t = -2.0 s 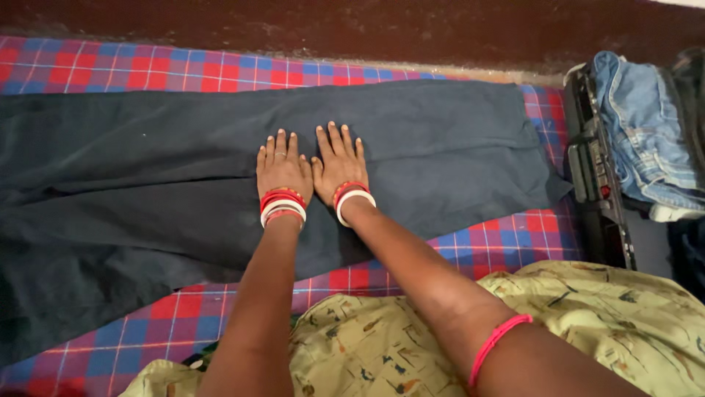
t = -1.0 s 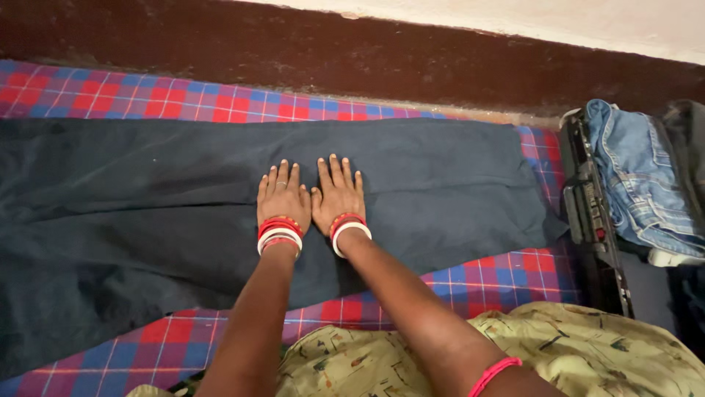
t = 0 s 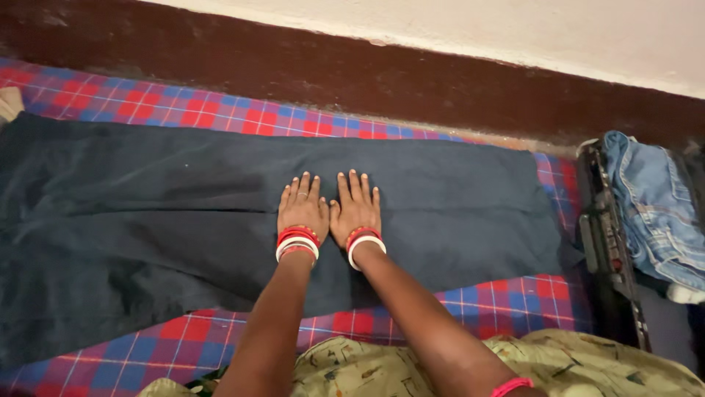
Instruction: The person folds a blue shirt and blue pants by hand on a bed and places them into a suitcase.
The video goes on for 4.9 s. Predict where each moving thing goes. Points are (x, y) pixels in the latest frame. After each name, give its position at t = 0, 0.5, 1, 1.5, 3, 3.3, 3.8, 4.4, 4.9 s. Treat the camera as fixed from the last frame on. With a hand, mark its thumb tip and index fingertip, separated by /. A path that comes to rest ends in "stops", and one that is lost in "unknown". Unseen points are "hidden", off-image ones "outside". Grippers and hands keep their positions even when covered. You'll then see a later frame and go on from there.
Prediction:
left hand: (323, 199)/(314, 176) (324, 200)/(316, 177) (326, 202)/(315, 176) (311, 231)/(299, 194) (256, 252)/(235, 210) (247, 244)/(227, 207) (244, 245)/(227, 207) (77, 274)/outside (18, 296)/outside
right hand: (334, 202)/(343, 173) (336, 203)/(344, 175) (334, 203)/(343, 174) (334, 198)/(343, 171) (316, 236)/(323, 201) (310, 232)/(322, 198) (249, 249)/(252, 210) (240, 251)/(244, 213) (236, 257)/(231, 221)

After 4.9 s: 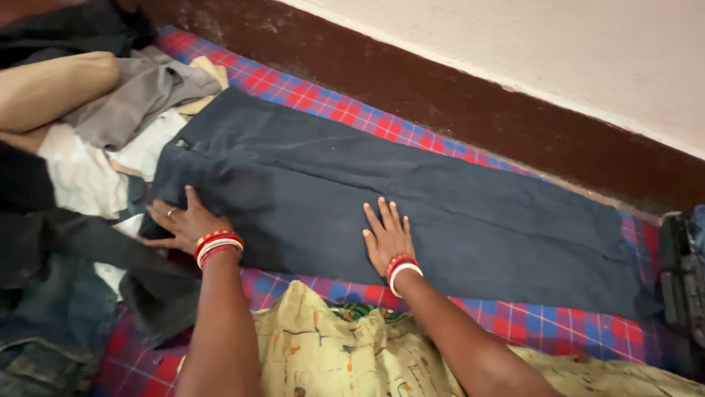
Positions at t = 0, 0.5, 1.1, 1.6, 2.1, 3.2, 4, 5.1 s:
left hand: (216, 218)/(188, 187) (368, 233)/(363, 201) (369, 230)/(362, 195) (423, 224)/(414, 199) (427, 229)/(412, 201) (420, 230)/(404, 202) (425, 233)/(407, 203) (428, 249)/(411, 206)
right hand: (367, 230)/(369, 202) (378, 236)/(375, 209) (413, 235)/(414, 209) (415, 239)/(418, 212) (466, 241)/(471, 216) (467, 238)/(474, 215) (469, 241)/(477, 218) (439, 269)/(470, 227)

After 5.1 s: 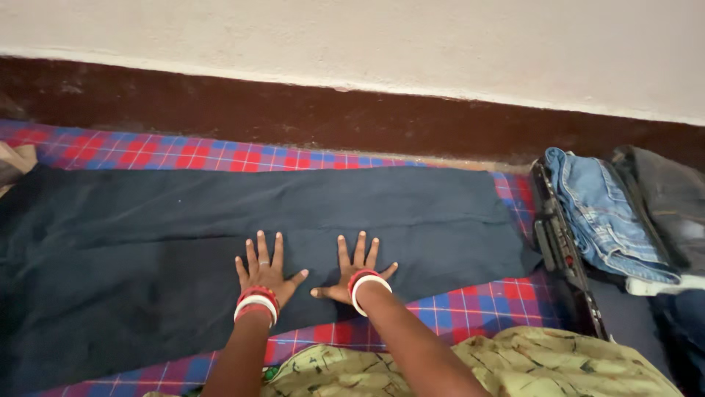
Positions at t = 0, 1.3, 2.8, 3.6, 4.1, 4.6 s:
dark blue pants: (251, 240) (251, 240) (251, 240) (251, 240) (251, 240) (277, 231)
left hand: (307, 272)/(277, 232) (311, 287)/(278, 240) (311, 290)/(289, 255) (356, 259)/(341, 230) (356, 232)/(330, 201) (351, 241)/(348, 222)
right hand: (310, 294)/(343, 235) (306, 293)/(340, 235) (324, 298)/(342, 252) (368, 241)/(381, 220) (443, 221)/(458, 212) (484, 199)/(513, 194)

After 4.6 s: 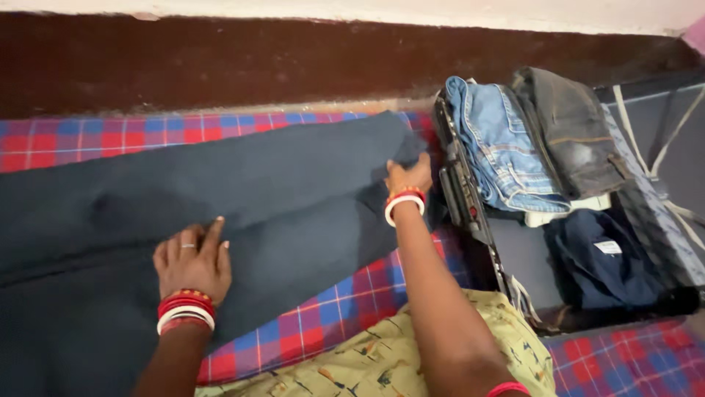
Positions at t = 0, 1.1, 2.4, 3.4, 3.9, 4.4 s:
dark blue pants: (110, 254) (80, 262) (80, 262) (80, 262) (80, 262) (83, 252)
left hand: (224, 247)/(218, 221) (226, 241)/(209, 207) (68, 239)/(50, 205) outside outside outside
right hand: (389, 163)/(420, 152) (216, 199)/(218, 168) (85, 226)/(93, 188) (37, 256)/(36, 218) (213, 257)/(219, 218) (326, 241)/(389, 232)

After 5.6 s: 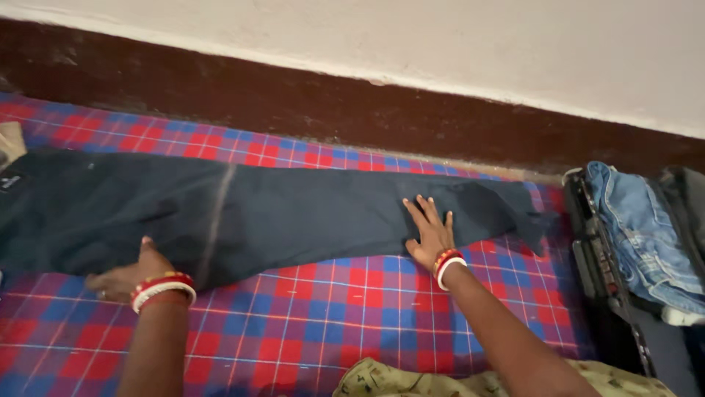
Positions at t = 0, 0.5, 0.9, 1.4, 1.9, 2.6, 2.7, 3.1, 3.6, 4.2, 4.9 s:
dark blue pants: (270, 218) (228, 256) (232, 261) (243, 259) (266, 269) (270, 273) (286, 272) (276, 256) stops
right hand: (411, 243)/(406, 199) (428, 235)/(432, 209) (486, 201)/(482, 187) (495, 225)/(501, 222) (525, 256)/(550, 247) (568, 231)/(584, 227) (564, 231)/(579, 225) (509, 225)/(519, 205) (512, 228)/(524, 207) (437, 245)/(442, 217) (300, 243)/(306, 216)

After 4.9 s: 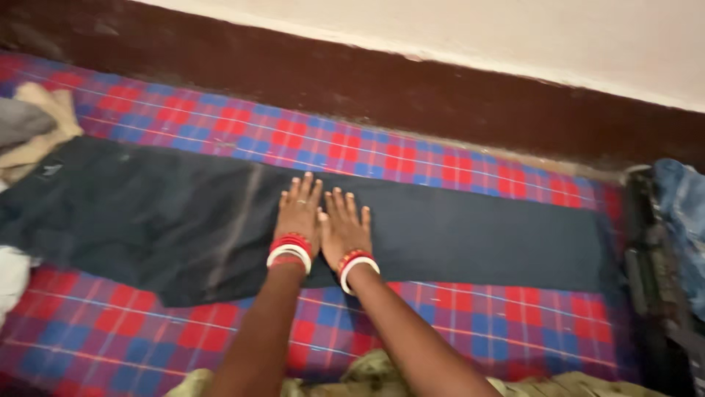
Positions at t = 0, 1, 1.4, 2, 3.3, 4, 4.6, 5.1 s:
dark blue pants: (303, 229) (303, 229) (303, 229) (303, 229) (290, 242) (295, 247) (229, 257) (216, 246)
left hand: (317, 211)/(319, 177) (303, 221)/(287, 185) (252, 230)/(218, 188) (411, 233)/(392, 203) (404, 242)/(382, 207) (357, 248)/(348, 231) (384, 268)/(356, 218) (344, 256)/(325, 217)
right hand: (320, 216)/(328, 189) (318, 217)/(321, 190) (360, 228)/(366, 201) (407, 236)/(412, 206) (551, 226)/(579, 212) (385, 285)/(384, 248) (457, 255)/(479, 228) (454, 250)/(466, 236)

